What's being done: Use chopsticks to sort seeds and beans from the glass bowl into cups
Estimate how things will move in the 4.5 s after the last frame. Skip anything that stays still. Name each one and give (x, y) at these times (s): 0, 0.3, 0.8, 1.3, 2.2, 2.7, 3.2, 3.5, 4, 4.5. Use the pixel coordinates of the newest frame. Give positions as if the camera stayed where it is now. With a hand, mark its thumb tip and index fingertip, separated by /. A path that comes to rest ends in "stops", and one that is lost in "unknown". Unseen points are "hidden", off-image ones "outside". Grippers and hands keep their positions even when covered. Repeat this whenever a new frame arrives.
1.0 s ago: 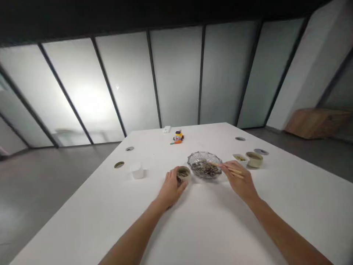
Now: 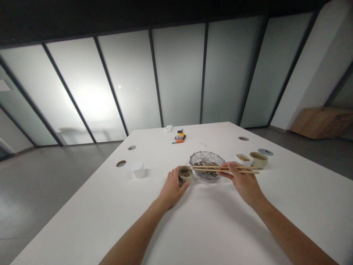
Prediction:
pair of wooden chopsticks: (225, 169) (232, 167) (226, 170) (223, 170) (229, 166) (223, 170) (223, 168) (222, 169) (230, 165) (232, 168)
right hand: (229, 161)/(223, 166) (227, 163)/(224, 164) (221, 167)/(219, 169) (217, 170)/(215, 171) (227, 161)/(224, 165) (226, 163)/(222, 167) (218, 166)/(216, 167) (216, 166)/(214, 167) (231, 159)/(227, 163) (229, 161)/(227, 166)

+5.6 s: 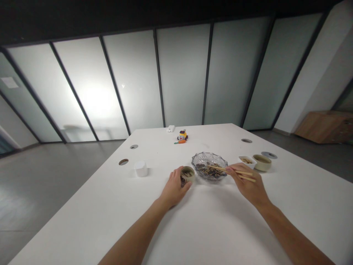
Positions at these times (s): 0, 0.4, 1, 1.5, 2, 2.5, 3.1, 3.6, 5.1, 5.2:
pair of wooden chopsticks: (231, 172) (238, 167) (241, 168) (235, 171) (237, 170) (235, 171) (230, 170) (237, 170) stops
right hand: (227, 167)/(226, 171) (240, 160)/(234, 164) (239, 160)/(235, 165) (230, 167)/(228, 170) (231, 166)/(230, 169) (229, 167)/(228, 170) (231, 165)/(227, 168) (236, 164)/(232, 169) (234, 165)/(231, 169) (234, 168)/(230, 171)

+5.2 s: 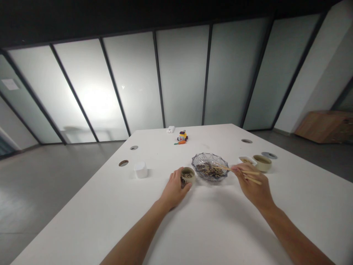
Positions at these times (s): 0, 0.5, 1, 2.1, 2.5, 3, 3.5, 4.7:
pair of wooden chopsticks: (239, 172) (231, 173) (234, 170) (232, 173) (230, 172) (231, 172) (233, 171) (228, 174)
right hand: (234, 168)/(231, 171) (226, 173)/(224, 175) (236, 162)/(231, 168) (225, 169)/(224, 172) (227, 169)/(225, 171) (226, 169)/(224, 172) (235, 164)/(229, 170) (224, 171)/(221, 174)

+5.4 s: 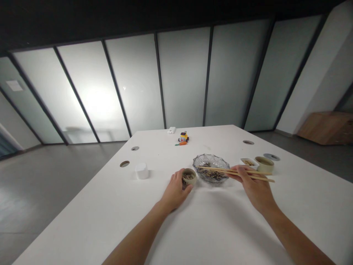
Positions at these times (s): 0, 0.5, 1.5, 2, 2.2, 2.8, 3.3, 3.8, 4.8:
right hand: (237, 165)/(231, 170) (225, 172)/(221, 176) (237, 165)/(232, 170) (228, 170)/(226, 173) (227, 171)/(226, 174) (239, 163)/(235, 167) (237, 165)/(230, 171) (232, 171)/(229, 175) (226, 173)/(224, 175)

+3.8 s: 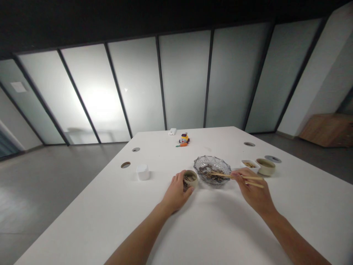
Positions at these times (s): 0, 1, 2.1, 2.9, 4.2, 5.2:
right hand: (233, 173)/(230, 178) (227, 175)/(225, 177) (240, 166)/(235, 172) (230, 173)/(226, 178) (236, 172)/(232, 176) (245, 166)/(238, 172)

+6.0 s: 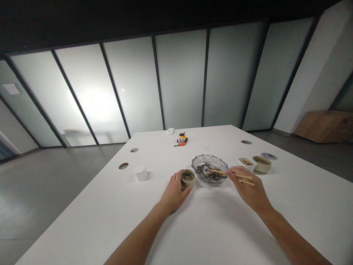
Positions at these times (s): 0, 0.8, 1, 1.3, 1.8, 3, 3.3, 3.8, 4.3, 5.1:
pair of wooden chopsticks: (232, 175) (235, 173) (231, 176) (240, 172) (237, 175) (231, 175) (242, 174) (235, 175) (242, 172) (238, 174)
right hand: (227, 172)/(225, 174) (236, 166)/(231, 170) (229, 169)/(225, 173) (238, 164)/(232, 169) (233, 169)/(230, 175) (234, 167)/(229, 173) (238, 169)/(235, 172) (232, 171)/(231, 176) (242, 163)/(237, 168) (234, 172)/(232, 174)

